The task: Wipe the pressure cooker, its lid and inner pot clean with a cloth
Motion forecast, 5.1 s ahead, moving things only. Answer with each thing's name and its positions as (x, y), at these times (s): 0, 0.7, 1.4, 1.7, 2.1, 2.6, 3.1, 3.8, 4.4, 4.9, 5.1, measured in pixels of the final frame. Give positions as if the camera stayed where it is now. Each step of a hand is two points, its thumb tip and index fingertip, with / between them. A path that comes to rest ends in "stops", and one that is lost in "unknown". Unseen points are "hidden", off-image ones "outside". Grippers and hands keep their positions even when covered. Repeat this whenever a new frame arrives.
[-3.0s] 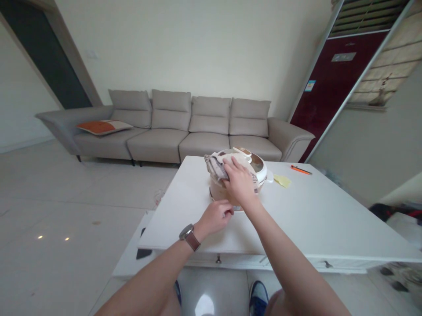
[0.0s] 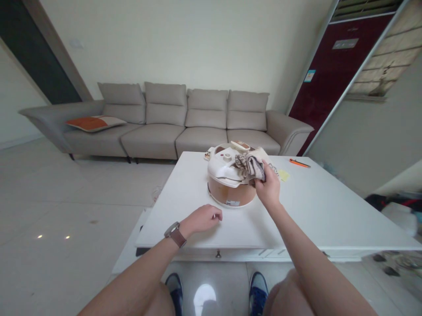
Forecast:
beige patterned cloth: (253, 166) (228, 185) (228, 183) (258, 169) (227, 185) (227, 186) (226, 185) (255, 174) (255, 188) (243, 196) (252, 192)
left hand: (216, 220)/(221, 224) (224, 222)/(228, 226) (221, 225)/(227, 228) (219, 226)/(226, 229) (225, 227)/(230, 230) (224, 229)/(230, 231) (224, 231)/(231, 233) (221, 231)/(228, 232) (218, 229)/(225, 230) (216, 226)/(222, 228) (215, 226)/(221, 226)
right hand: (257, 179)/(256, 162) (237, 200)/(227, 189) (239, 192)/(228, 188) (261, 183)/(261, 167) (237, 199)/(225, 192) (238, 202)/(225, 191) (234, 199)/(224, 190) (259, 185)/(257, 169) (254, 200)/(255, 189) (248, 208)/(246, 199) (255, 201)/(253, 194)

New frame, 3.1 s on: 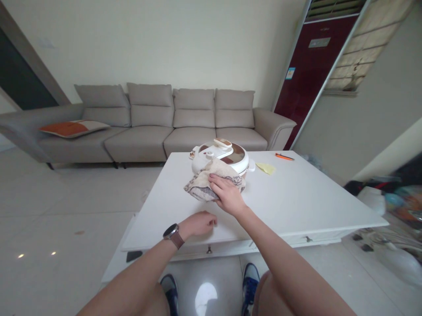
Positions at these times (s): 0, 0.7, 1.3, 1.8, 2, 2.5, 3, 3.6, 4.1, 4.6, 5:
beige patterned cloth: (208, 182) (236, 169) (239, 183) (228, 191) (236, 187) (223, 189) (237, 187) (212, 193) (205, 189) (211, 199) (219, 202)
left hand: (211, 226)/(217, 227) (208, 226)/(215, 227) (204, 225)/(212, 226) (202, 222)/(209, 223) (201, 222)/(207, 222) (201, 191)/(193, 173) (206, 193)/(194, 170) (198, 192)/(194, 171) (191, 182)/(193, 171) (194, 184)/(196, 171) (195, 184)/(196, 171)
right hand: (217, 195)/(207, 187) (240, 179)/(238, 165) (238, 194)/(238, 183) (233, 202)/(231, 194) (239, 195)/(237, 189) (229, 201)/(223, 195) (239, 197)/(237, 192) (215, 208)/(214, 200) (198, 199)/(197, 193) (209, 210)/(205, 207) (222, 214)/(218, 209)

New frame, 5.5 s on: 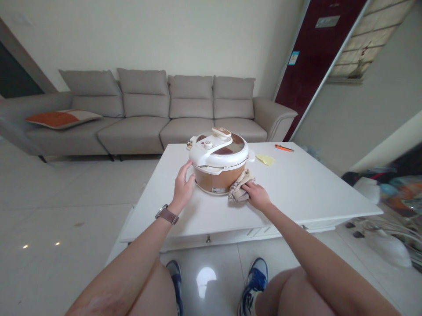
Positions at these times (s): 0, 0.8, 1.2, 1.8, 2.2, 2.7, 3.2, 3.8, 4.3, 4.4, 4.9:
beige patterned cloth: (240, 187) (234, 186) (236, 184) (238, 176) (239, 177) (237, 183) (223, 187) (209, 189) (211, 191) (212, 191) (219, 192)
right hand: (248, 196)/(241, 189) (238, 196)/(234, 193) (242, 193)/(237, 190) (242, 183)/(239, 177) (241, 185)/(238, 180) (239, 192)/(235, 187) (224, 198)/(223, 194) (200, 198)/(196, 194) (208, 203)/(203, 197) (211, 204)/(206, 199) (225, 204)/(220, 198)

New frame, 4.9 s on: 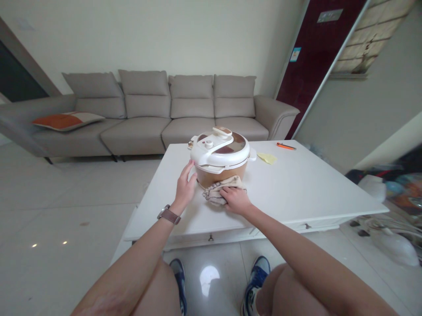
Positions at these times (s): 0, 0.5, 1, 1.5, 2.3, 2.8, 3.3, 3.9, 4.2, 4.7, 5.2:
beige patterned cloth: (221, 190) (242, 180) (227, 179) (221, 179) (209, 181) (210, 183) (228, 181) (242, 168) (233, 157) (230, 150) (251, 149)
right hand: (226, 203)/(222, 197) (246, 190)/(244, 188) (228, 189)/(225, 186) (219, 193)/(217, 187) (201, 194)/(198, 190) (213, 198)/(209, 193) (234, 193)/(231, 190) (246, 175)/(241, 170) (237, 172)/(231, 159) (239, 159)/(232, 151) (252, 154)/(253, 147)

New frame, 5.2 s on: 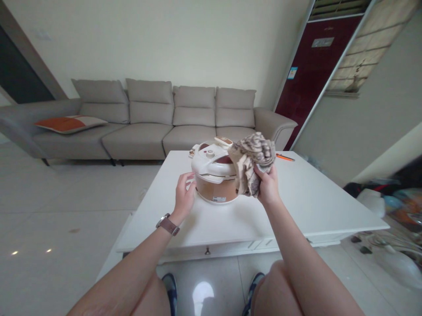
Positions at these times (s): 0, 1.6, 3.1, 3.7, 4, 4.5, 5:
beige patterned cloth: (252, 161) (157, 173) (192, 171) (197, 174) (208, 177) (204, 177) (192, 184)
left hand: (195, 182)/(196, 176) (156, 173)/(158, 165) (201, 184)/(196, 167) (212, 186)/(211, 167) (224, 194)/(232, 176) (217, 193)/(223, 173) (190, 186)/(190, 174)
right hand: (252, 166)/(254, 158) (253, 175)/(254, 173) (253, 177)/(258, 168) stops

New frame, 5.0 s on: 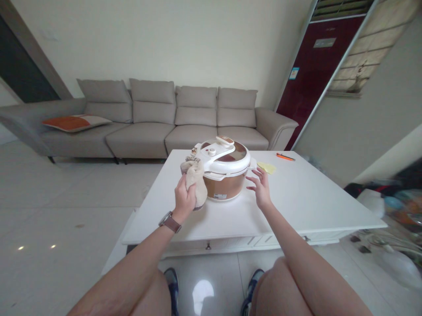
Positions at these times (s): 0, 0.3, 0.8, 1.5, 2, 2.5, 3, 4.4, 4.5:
beige patterned cloth: (195, 180) (196, 189) (206, 186) (226, 201) (213, 202) (215, 200) (228, 199) (187, 194) (181, 190)
left hand: (193, 182)/(193, 171) (194, 181)/(195, 173) (214, 199)/(212, 184) (241, 216)/(247, 207) (222, 219)/(227, 210) (223, 217)/(229, 205) (239, 213)/(244, 203) (176, 185)/(177, 182) (169, 183)/(170, 181)

